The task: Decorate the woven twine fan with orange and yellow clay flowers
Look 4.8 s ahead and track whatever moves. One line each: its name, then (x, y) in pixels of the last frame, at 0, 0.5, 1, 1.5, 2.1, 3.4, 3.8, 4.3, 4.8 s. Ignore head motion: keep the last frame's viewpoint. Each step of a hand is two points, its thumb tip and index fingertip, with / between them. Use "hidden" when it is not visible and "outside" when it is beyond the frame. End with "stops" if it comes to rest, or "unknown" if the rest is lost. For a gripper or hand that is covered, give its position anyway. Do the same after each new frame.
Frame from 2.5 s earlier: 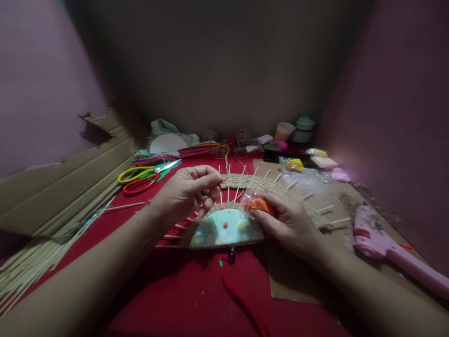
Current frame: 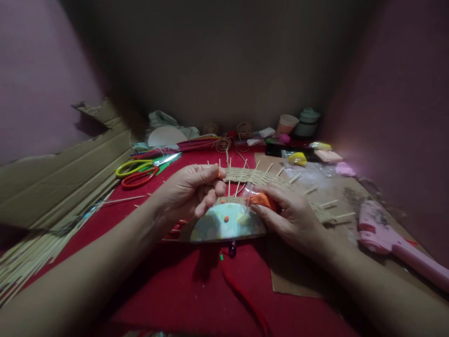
small orange clay ball: (222, 172) (226, 182) (223, 179) (225, 181) (218, 174) hidden hidden (230, 180) hidden
left hand: (221, 172)/(227, 178) (225, 186)/(240, 178) (224, 185)/(231, 177) (224, 185)/(232, 176) (224, 173)/(223, 177) (233, 186)/(231, 190) (242, 198)/(240, 201) (232, 187)/(231, 184) (229, 176)/(227, 191)

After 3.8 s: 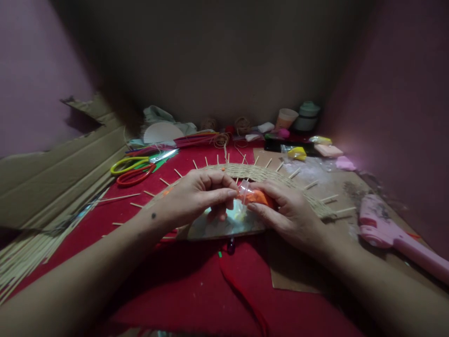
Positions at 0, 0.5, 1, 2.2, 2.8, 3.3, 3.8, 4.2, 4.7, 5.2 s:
orange clay in plastic wrapper: (256, 197) (257, 195) (258, 195) (265, 189) (265, 189) (264, 190) (258, 196) (255, 201) (265, 197) (265, 195)
small orange clay ball: hidden (227, 175) hidden hidden hidden hidden (231, 209) stops
left hand: (240, 194)/(238, 197) (229, 183)/(229, 179) (226, 171)/(224, 187) (235, 207)/(233, 206) (239, 210)/(236, 214) (234, 200)/(238, 205) (238, 195)/(241, 193) (240, 201)/(241, 205) (232, 184)/(232, 188) (234, 190)/(231, 185)
right hand: (250, 203)/(244, 191) (252, 201)/(246, 192) (252, 201)/(246, 193) (257, 193)/(254, 184) (257, 193)/(253, 184) (256, 195)/(252, 185) (251, 201)/(244, 189) (246, 210)/(239, 192) (255, 199)/(253, 201) (254, 199)/(252, 195)

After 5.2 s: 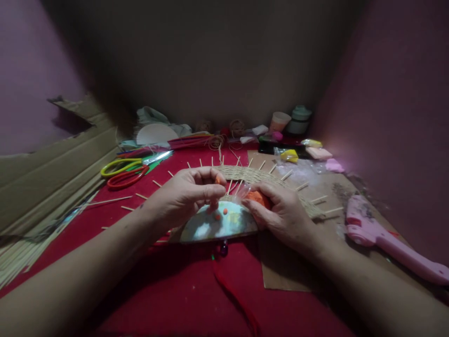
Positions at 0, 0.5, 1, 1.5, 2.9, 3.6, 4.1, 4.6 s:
orange clay in plastic wrapper: (255, 198) (255, 197) (256, 190) hidden (314, 168) stops
small orange clay ball: (220, 181) (214, 173) hidden hidden hidden (244, 176) (243, 169) (231, 170)
left hand: (227, 192)/(223, 188) (218, 168)/(213, 184) (223, 176)/(224, 174) (183, 160)/(180, 164) (249, 178)/(233, 185) (209, 160)/(208, 160) (218, 161)/(222, 158) (224, 162)/(226, 162)
right hand: (246, 201)/(244, 198) (246, 200)/(245, 195) (250, 194)/(246, 178) (306, 166)/(308, 171) (241, 179)/(230, 177) (241, 176)/(246, 176) (239, 169)/(244, 171) (230, 172)/(230, 169)

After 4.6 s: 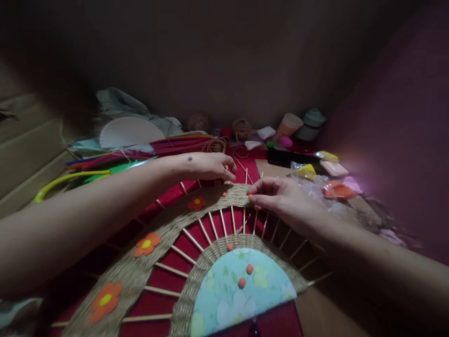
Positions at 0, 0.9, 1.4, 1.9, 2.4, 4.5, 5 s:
small orange clay ball: (250, 198) (223, 201) (221, 201) (222, 203) (223, 205) (225, 214) (225, 214)
small orange clay ball: (230, 246) (230, 246) (230, 246) (230, 246) (230, 246) (232, 207) (229, 211)
left hand: (237, 181)/(235, 177) (220, 189)/(237, 183) (219, 190)/(237, 182) (224, 204)/(239, 190) (227, 204)/(235, 194) (236, 198)/(242, 195) (234, 198)/(242, 193)
right hand: (249, 199)/(250, 196) (225, 201)/(220, 201) (225, 202)/(220, 203) (224, 206)/(225, 206) (228, 201)/(226, 201) (234, 208)/(232, 210) (232, 210)/(226, 213)

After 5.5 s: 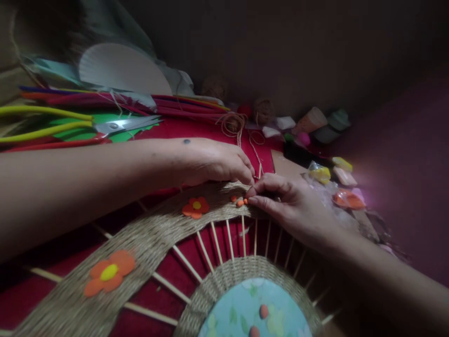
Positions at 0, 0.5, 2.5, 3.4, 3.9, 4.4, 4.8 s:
small orange clay ball: (264, 311) (264, 311) (243, 194) stops
small orange clay ball: (254, 332) (254, 332) (254, 332) hidden hidden (236, 193) (236, 193)
right hand: (251, 198)/(249, 202) (259, 195)/(255, 195) (254, 194)/(239, 197) outside/(251, 322) (262, 234)/(252, 240) (244, 191)/(235, 192) (242, 194)/(234, 195)

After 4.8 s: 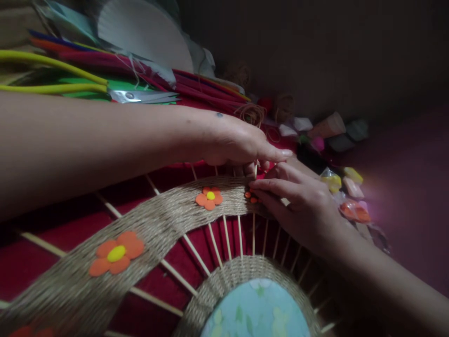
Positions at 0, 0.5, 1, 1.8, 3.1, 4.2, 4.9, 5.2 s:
left hand: (294, 164)/(270, 182) (296, 165)/(267, 182) (294, 165)/(265, 183) (290, 163)/(255, 187) (261, 198)/(247, 185) (268, 195)/(244, 186) (268, 202)/(243, 189) (258, 204)/(243, 189)
right hand: (258, 190)/(250, 190) (265, 196)/(250, 191) (276, 196)/(253, 185) (279, 187)/(265, 168) (258, 178)/(253, 178) (260, 176)/(257, 184) (258, 176)/(250, 176) (258, 179)/(248, 179)

